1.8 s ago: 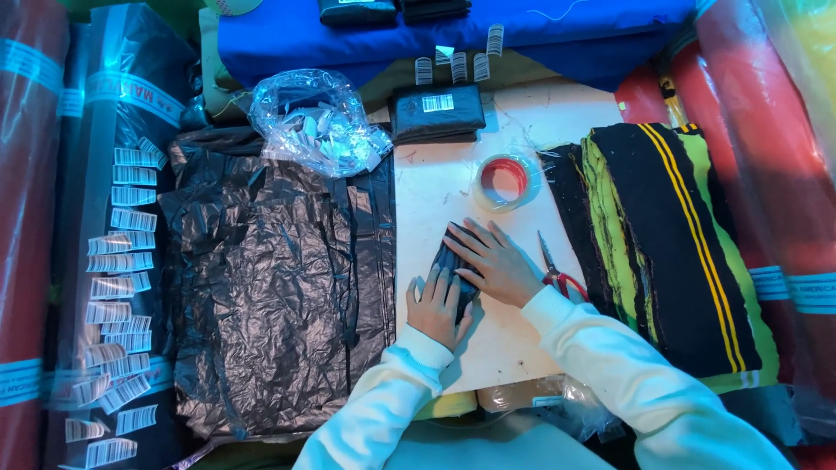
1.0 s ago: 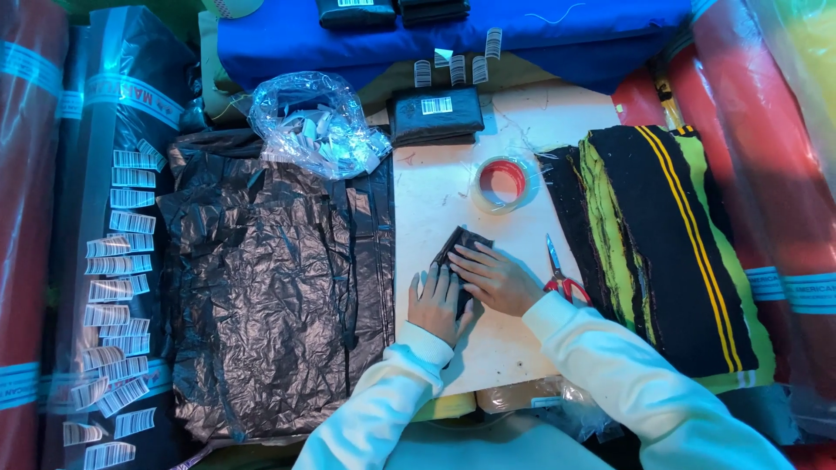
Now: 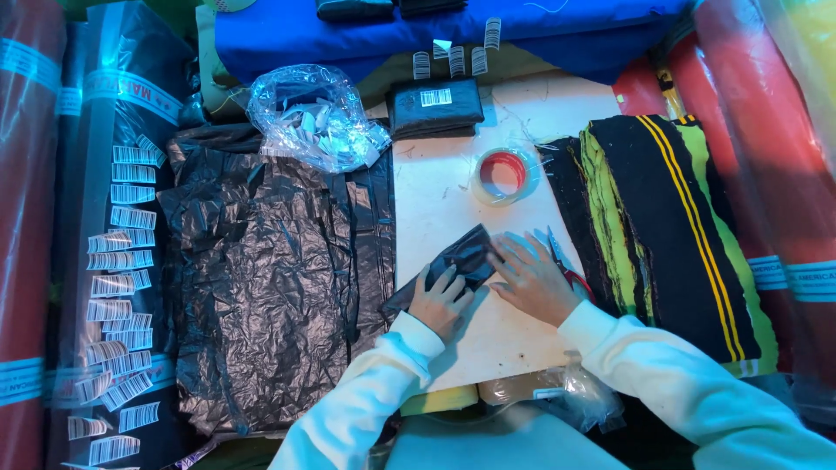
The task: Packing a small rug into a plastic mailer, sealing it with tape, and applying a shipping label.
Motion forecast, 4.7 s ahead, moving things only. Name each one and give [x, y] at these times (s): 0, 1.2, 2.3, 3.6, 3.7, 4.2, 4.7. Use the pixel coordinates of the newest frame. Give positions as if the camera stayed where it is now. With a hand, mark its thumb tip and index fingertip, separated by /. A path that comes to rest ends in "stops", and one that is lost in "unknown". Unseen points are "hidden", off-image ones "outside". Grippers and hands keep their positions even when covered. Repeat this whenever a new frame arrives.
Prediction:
left hand: [460, 315]/[465, 295] [468, 293]/[457, 293] [468, 288]/[458, 291] [468, 297]/[459, 292] [468, 296]/[459, 292] [466, 292]/[461, 283] [465, 289]/[460, 285]
right hand: [488, 287]/[488, 257] [482, 298]/[474, 285] [493, 278]/[501, 277] [480, 292]/[470, 277] [480, 288]/[476, 276] [488, 269]/[492, 268] [485, 261]/[488, 259]

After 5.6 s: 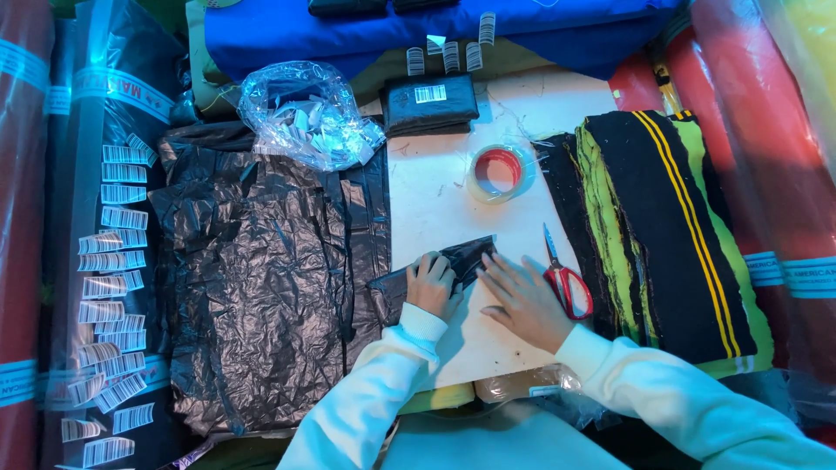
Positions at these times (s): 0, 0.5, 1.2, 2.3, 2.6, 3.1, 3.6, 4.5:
right hand: [480, 310]/[478, 272] [476, 259]/[475, 236] [471, 249]/[475, 247] [479, 250]/[482, 262] [483, 255]/[487, 263] [493, 258]/[484, 258] [470, 299]/[463, 256] [477, 261]/[478, 246]

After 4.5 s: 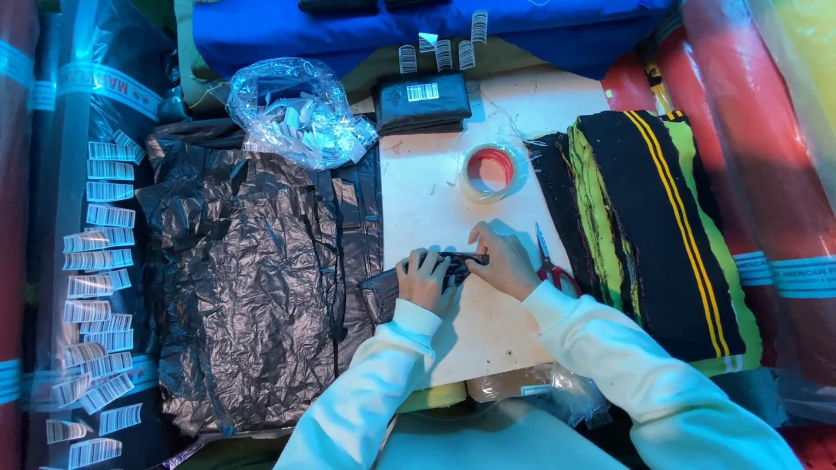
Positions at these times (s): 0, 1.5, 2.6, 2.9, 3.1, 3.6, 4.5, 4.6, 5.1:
black plastic-wrapped parcel: [422, 278] [431, 247] stops
left hand: [452, 278]/[446, 265] [430, 298]/[428, 294] [456, 305]/[447, 302] [452, 296]/[442, 302] [443, 293]/[433, 285] [448, 295]/[443, 295] [445, 301]/[442, 298] [447, 298]/[444, 297] [452, 301]/[449, 298]
right hand: [470, 260]/[471, 245] [463, 294]/[460, 297] [463, 301]/[465, 299] [461, 289]/[461, 287] [462, 283]/[458, 281] [460, 285]/[454, 284] [459, 287]/[456, 285] [458, 289]/[455, 282] [458, 295]/[456, 282]

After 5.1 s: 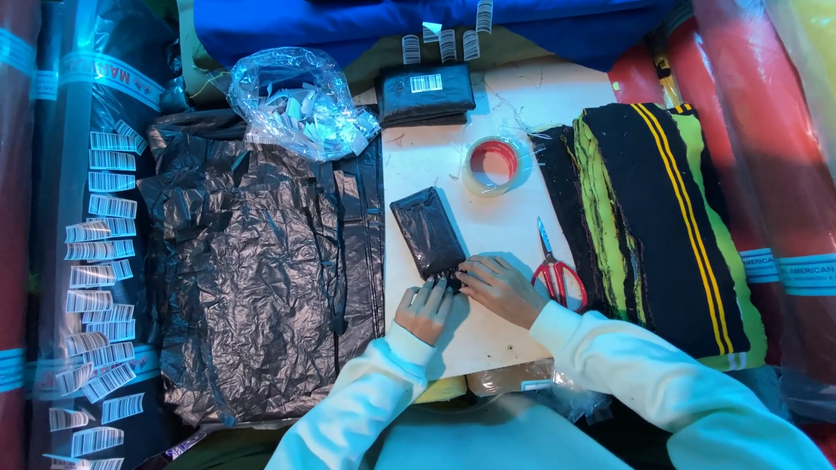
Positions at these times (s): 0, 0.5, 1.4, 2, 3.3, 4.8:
left hand: [452, 296]/[450, 292] [452, 292]/[451, 293] [439, 268]/[433, 269] [431, 259]/[427, 259] [428, 249]/[423, 253] [462, 301]/[443, 265]
right hand: [459, 290]/[456, 277] [464, 294]/[459, 279] [457, 269]/[459, 271] [449, 254]/[454, 254] [446, 244]/[448, 248] [436, 217]/[418, 204]

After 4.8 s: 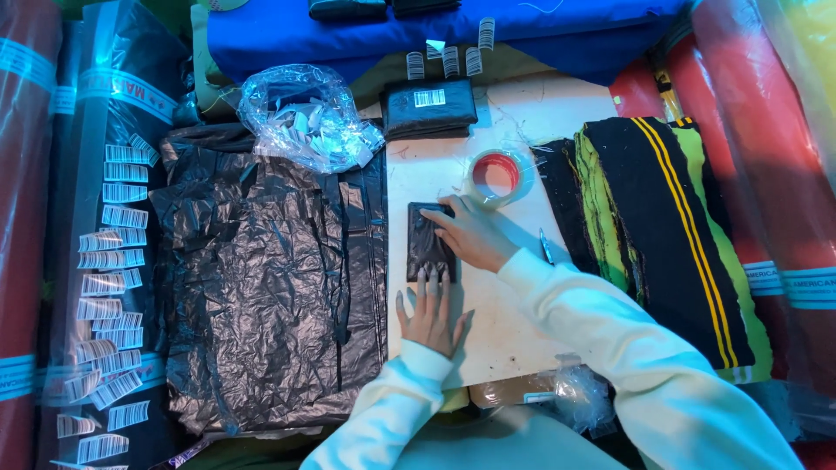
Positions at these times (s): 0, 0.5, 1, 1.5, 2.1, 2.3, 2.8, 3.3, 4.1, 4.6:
black plastic-wrapped parcel: [431, 243] [448, 258] [445, 260] [445, 261] [444, 262] [446, 262] [449, 262] stops
left hand: [466, 311]/[447, 275] [439, 322]/[441, 286] [437, 319]/[441, 288] [430, 315]/[429, 294] [432, 313]/[432, 293] [429, 313]/[428, 295] [428, 314]/[426, 300] [428, 313]/[430, 296] stops
right hand: [440, 228]/[422, 215] [471, 267]/[463, 242] [468, 262]/[432, 275] [440, 277]/[434, 271] [441, 279]/[434, 261] [454, 253]/[443, 248] [479, 231]/[463, 226] [479, 245]/[472, 236] [477, 252]/[478, 226] [490, 213]/[493, 231]

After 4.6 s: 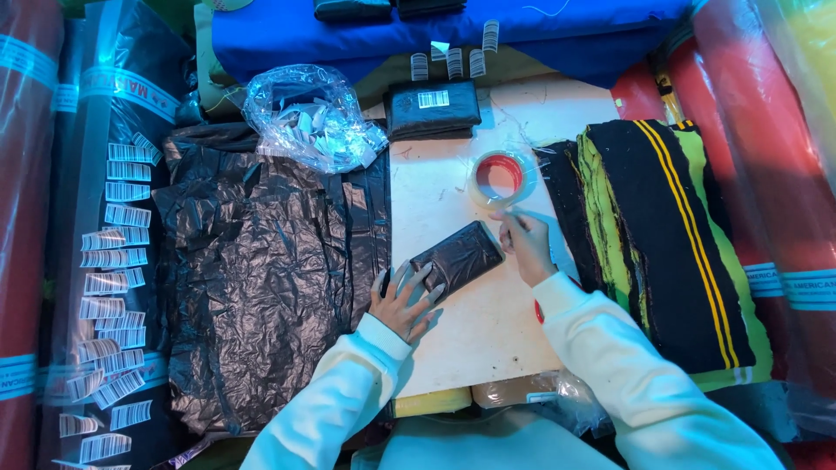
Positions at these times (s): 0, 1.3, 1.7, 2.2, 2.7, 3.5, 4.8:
right hand: [494, 213]/[497, 231] [451, 267]/[444, 278] [450, 266]/[441, 277] [448, 267]/[444, 278] [446, 276]/[450, 285] [448, 260]/[446, 269] [443, 278]/[449, 275]

